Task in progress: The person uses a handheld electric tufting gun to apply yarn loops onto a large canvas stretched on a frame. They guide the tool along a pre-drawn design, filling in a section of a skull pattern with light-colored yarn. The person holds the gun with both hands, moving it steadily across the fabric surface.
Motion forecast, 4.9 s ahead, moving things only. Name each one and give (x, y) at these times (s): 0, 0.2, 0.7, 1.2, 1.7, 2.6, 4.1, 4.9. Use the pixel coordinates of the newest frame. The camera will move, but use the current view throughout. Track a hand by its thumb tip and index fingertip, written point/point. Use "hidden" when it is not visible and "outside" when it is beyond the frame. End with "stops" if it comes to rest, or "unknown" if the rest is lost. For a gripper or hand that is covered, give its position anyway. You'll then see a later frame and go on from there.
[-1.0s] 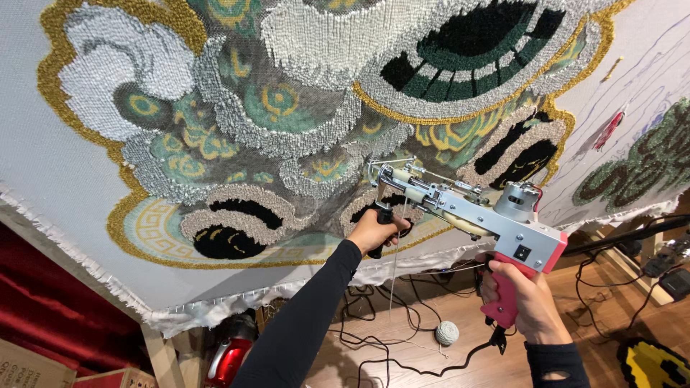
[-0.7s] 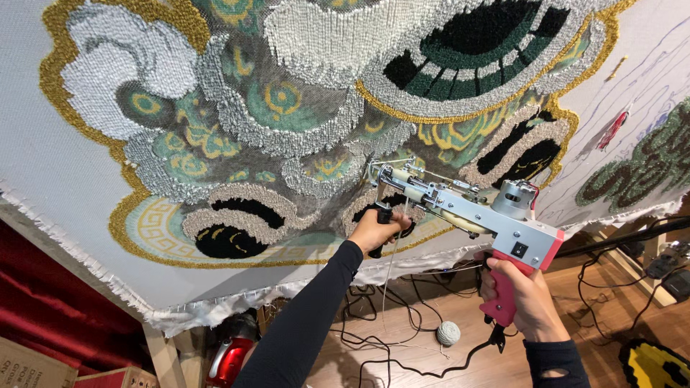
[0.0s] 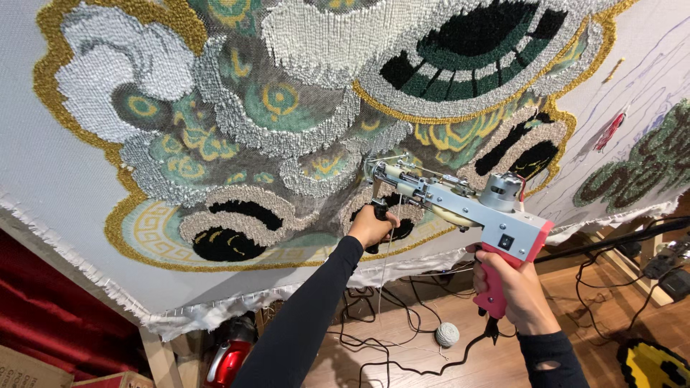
pink and silver tufting gun: (477, 216) (465, 209) (444, 207) (423, 205) (424, 203) (423, 198) (479, 221) (463, 211)
left hand: (394, 221)/(395, 225) (395, 212)/(399, 217) (389, 195)/(387, 200) (376, 188)/(373, 192) (377, 184)/(369, 188) (381, 183)/(381, 182) (403, 222)/(402, 225) (391, 210)/(391, 215)
right hand: (482, 254)/(473, 252) (473, 250)/(465, 246) (450, 245)/(448, 236) (432, 245)/(435, 229) (432, 244)/(436, 229) (441, 251)/(447, 232) (494, 268)/(492, 270) (467, 258)/(460, 253)

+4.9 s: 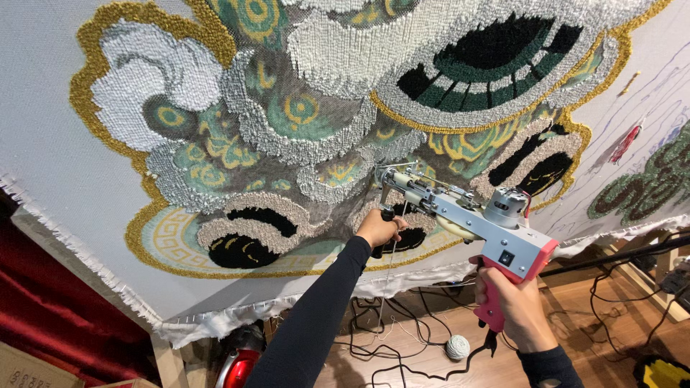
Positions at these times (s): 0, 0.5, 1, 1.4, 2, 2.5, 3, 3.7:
pink and silver tufting gun: (478, 223) (443, 221) (441, 222) (438, 218) (429, 219) (507, 226) (530, 230) (472, 265)
left hand: (403, 221)/(404, 225) (395, 203)/(391, 212) (394, 200)/(395, 206) (393, 196)/(396, 201) (395, 198)/(394, 197) (429, 211)/(434, 219) (435, 215)/(435, 219) (394, 271)/(393, 270)
right hand: (484, 270)/(476, 264) (445, 265)/(445, 260) (445, 265)/(447, 254) (444, 263)/(448, 247) (453, 268)/(458, 253) (527, 276)/(522, 264) (548, 282)/(541, 282) (521, 293)/(493, 297)

